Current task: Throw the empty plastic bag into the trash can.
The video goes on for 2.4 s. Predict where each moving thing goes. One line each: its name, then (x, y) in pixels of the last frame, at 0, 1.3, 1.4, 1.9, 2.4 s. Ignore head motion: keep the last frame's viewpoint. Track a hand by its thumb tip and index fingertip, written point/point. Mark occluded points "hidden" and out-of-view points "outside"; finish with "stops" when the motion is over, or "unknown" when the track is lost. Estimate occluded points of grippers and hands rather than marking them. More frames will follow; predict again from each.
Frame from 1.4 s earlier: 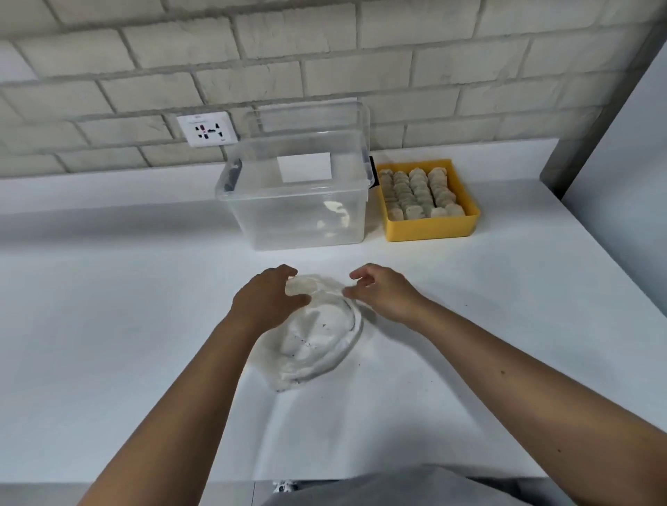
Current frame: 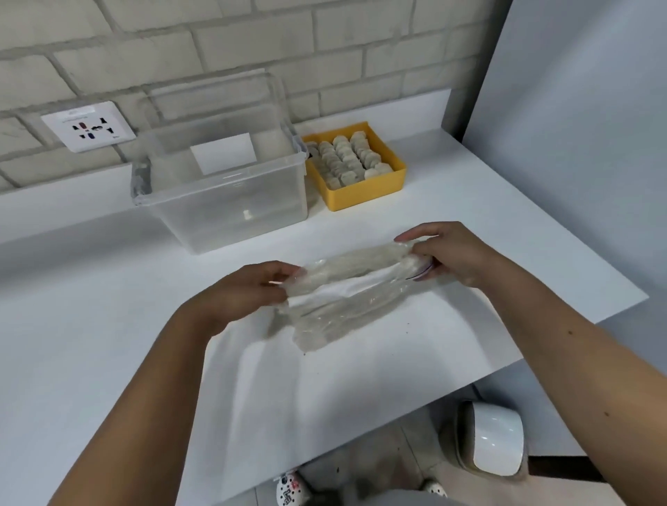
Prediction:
clear plastic zip bag: (349, 292) (616, 431) (630, 446) (546, 451) (529, 466)
left hand: (289, 299)/(309, 279) (605, 416)/(603, 403) (613, 437)/(602, 424) (510, 432)/(507, 416) (497, 430)/(489, 394)
right hand: (413, 250)/(398, 242) (663, 407)/(650, 379) outside (580, 456)/(583, 447) (564, 477)/(564, 468)

